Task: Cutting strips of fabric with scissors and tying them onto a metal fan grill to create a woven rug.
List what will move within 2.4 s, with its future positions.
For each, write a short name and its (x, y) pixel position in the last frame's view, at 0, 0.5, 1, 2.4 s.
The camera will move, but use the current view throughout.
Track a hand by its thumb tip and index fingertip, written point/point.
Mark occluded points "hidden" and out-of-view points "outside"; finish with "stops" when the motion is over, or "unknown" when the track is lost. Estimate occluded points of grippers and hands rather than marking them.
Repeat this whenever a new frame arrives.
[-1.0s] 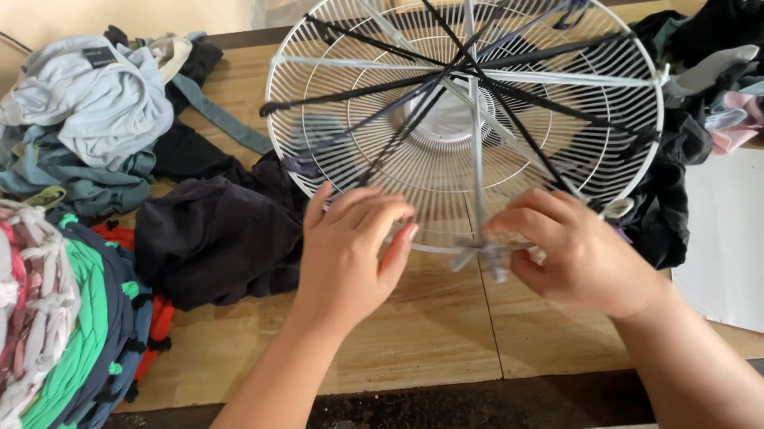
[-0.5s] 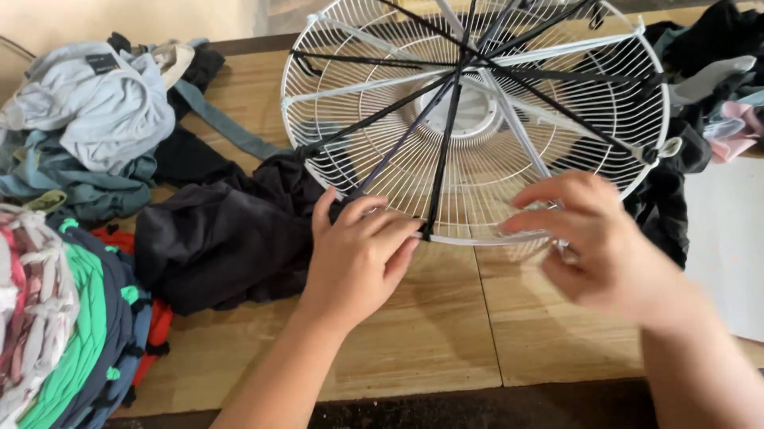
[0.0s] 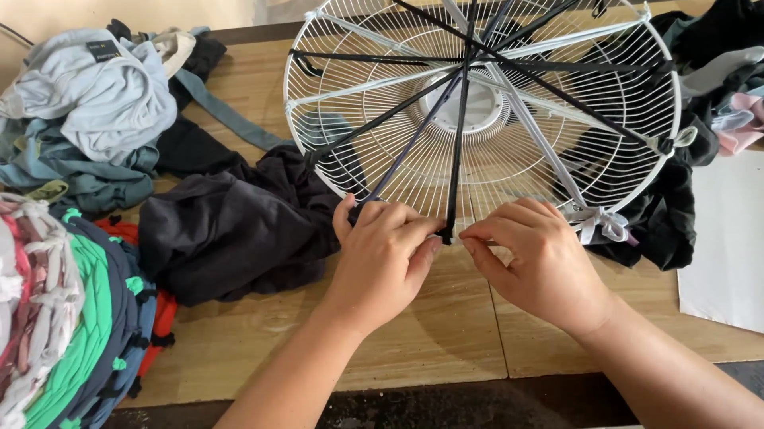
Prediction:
black fabric strip: (457, 149) (465, 151) (460, 149) (475, 152)
left hand: (436, 243)/(437, 230) (445, 249)/(450, 242) (450, 252)/(436, 247) (457, 264)/(441, 260)
right hand: (472, 243)/(475, 234) (469, 247)/(475, 237) (473, 250)/(459, 240) (467, 229)/(469, 218)

